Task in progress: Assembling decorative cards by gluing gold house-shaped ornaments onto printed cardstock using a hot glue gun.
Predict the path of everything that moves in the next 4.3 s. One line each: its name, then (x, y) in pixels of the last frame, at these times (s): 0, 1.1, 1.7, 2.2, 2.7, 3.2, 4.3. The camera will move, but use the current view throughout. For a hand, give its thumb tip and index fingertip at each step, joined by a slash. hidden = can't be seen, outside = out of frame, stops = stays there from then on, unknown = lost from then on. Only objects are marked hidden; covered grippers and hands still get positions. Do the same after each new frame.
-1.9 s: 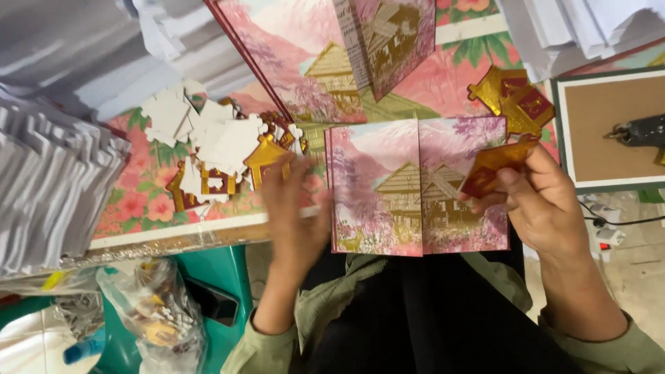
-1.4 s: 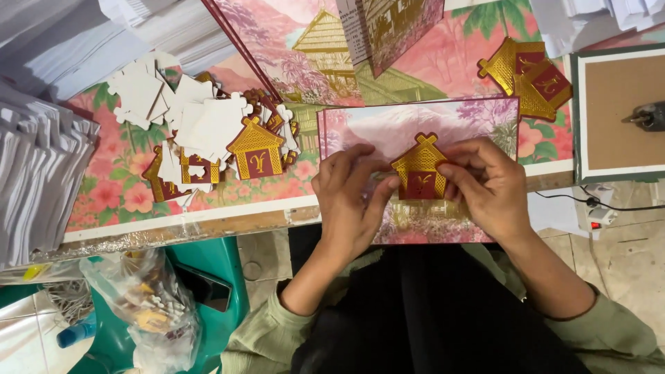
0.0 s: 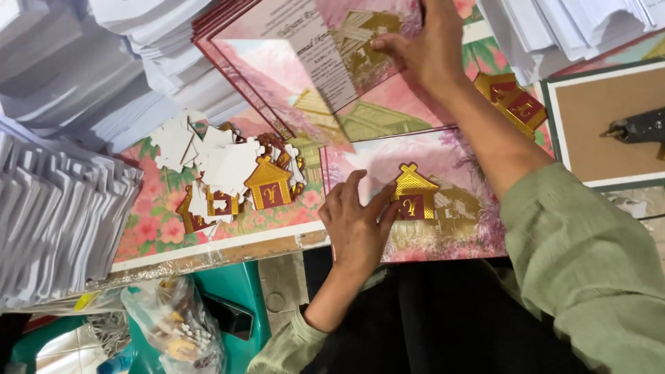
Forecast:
black hot glue gun: (642, 129) hidden (433, 176) (447, 164) (574, 114) (617, 134) (617, 134)
gold house-shaped ornament: (268, 184) (268, 184) (268, 184) (268, 184) (267, 179) (278, 183) (415, 192)
pink printed gatefold card: (322, 62) (417, 196) stops
left hand: (397, 202)/(391, 185) (399, 257)/(407, 239) (402, 255)/(408, 240) (401, 255)/(408, 240) (304, 191)/(268, 181) (283, 201)/(261, 184) (400, 193)/(397, 178)

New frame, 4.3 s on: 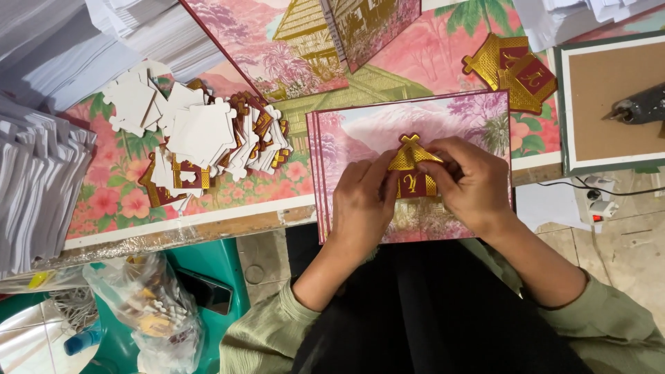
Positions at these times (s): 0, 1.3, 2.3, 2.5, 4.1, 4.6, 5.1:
black hot glue gun: (642, 107) (642, 107) (657, 96) (530, 141) (651, 126) stops
gold house-shaped ornament: hidden hidden hidden hidden (214, 131) (219, 133) (334, 164)
pink printed gatefold card: (317, 36) outside (407, 184) stops
left hand: (397, 169)/(395, 152) (352, 180)/(342, 158) (417, 250)/(411, 224) (415, 245)/(411, 227) (246, 142)/(195, 123) (229, 148)/(223, 139) (311, 190)/(319, 205)
right hand: (422, 159)/(424, 147) outside (660, 117)/(656, 137) (538, 156)/(566, 129) unknown

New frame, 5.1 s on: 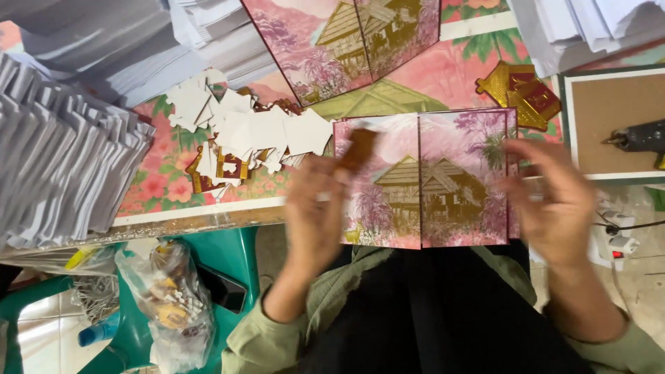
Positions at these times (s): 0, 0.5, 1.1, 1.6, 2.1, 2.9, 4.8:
gold house-shaped ornament: (357, 150) (415, 180) (412, 178) (417, 179) (417, 179) hidden hidden
pink printed gatefold card: (353, 42) (353, 42) (353, 42) (353, 42) (421, 11) (423, 178) (423, 178)
left hand: (335, 176)/(341, 188) (399, 178)/(394, 168) (400, 171)/(394, 164) (409, 184)/(402, 165) (396, 184)/(388, 162) (424, 246)/(418, 220) (298, 151)/(295, 146)
right hand: (507, 173)/(522, 143) (425, 169)/(426, 154) (425, 169)/(423, 162) (415, 42)/outside (520, 9)/(541, 3) (642, 155)/(641, 160) unknown

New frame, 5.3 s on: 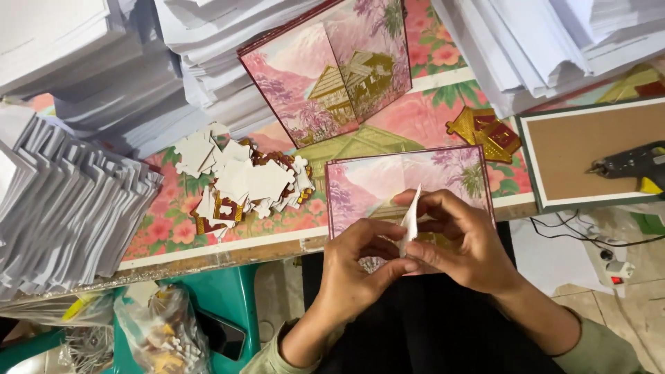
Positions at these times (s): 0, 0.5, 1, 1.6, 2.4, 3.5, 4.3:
gold house-shaped ornament: (412, 220) (430, 246) (447, 198) (401, 214) (427, 214) (428, 203) (402, 204)
gold house-shaped ornament: hidden (403, 229) (286, 187) stops
left hand: (415, 263)/(402, 232) (397, 260)/(393, 246) (287, 206)/(266, 189) (383, 217)/(382, 214) (371, 205)/(371, 196) (378, 204)/(378, 193) (398, 221)/(391, 190)
right hand: (407, 251)/(402, 206) (436, 261)/(423, 225) (462, 206)/(465, 183) (413, 211)/(412, 202) (428, 202)/(427, 197) (447, 195)/(445, 184) (423, 200)/(419, 192)

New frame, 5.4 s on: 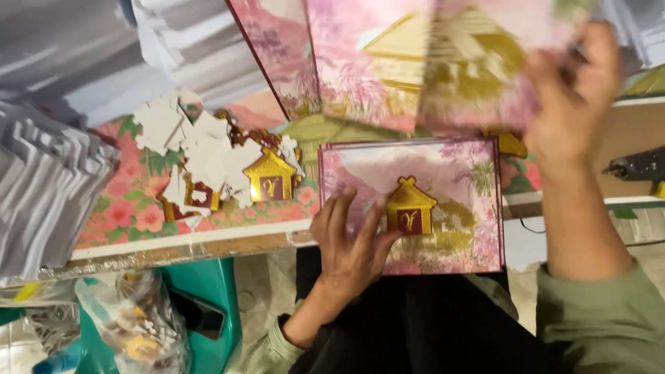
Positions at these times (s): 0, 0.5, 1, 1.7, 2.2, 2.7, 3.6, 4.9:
black hot glue gun: (640, 166) (640, 166) (543, 177) (449, 186) (519, 143) (623, 156) stops
gold house-shaped ornament: (270, 177) (270, 177) (270, 177) (270, 177) (274, 171) (318, 194) (313, 205) (280, 186)
gold house-shaped ornament: hidden hidden hidden hidden hidden hidden (480, 188) (419, 205)
pink printed gatefold card: (436, 62) (420, 207) stops
left hand: (402, 237)/(383, 206) (425, 285)/(419, 251) (419, 275)/(418, 254) (417, 272)/(416, 251) (292, 175)/(252, 160) (298, 191)/(296, 190) (298, 187)/(296, 202) (409, 218)/(408, 191)

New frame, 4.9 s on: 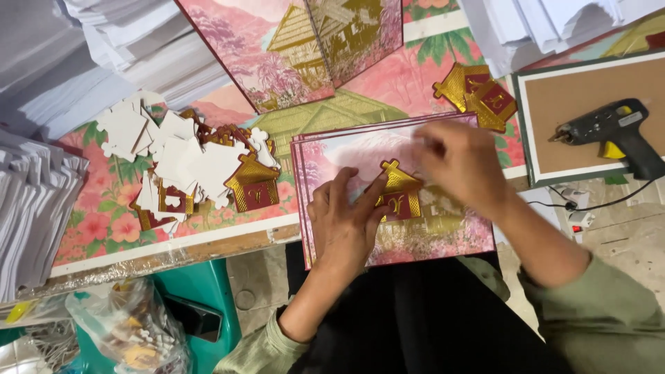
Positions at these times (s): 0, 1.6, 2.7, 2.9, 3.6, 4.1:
black hot glue gun: (605, 125) (637, 132) (393, 172) (405, 164) (558, 113) (566, 115)
gold house-shaped ornament: (253, 184) (253, 184) (253, 184) (253, 184) (256, 185) (374, 199)
left hand: (386, 207)/(383, 179) (397, 277)/(390, 232) (392, 256)/(389, 240) (390, 256)/(389, 240) (274, 196)/(224, 183) (361, 218)/(336, 212)
right hand: (411, 152)/(412, 142) (569, 144)/(638, 125) (430, 168)/(437, 155) (449, 157)/(449, 150) (594, 142)/(610, 154) (429, 210)/(434, 168)

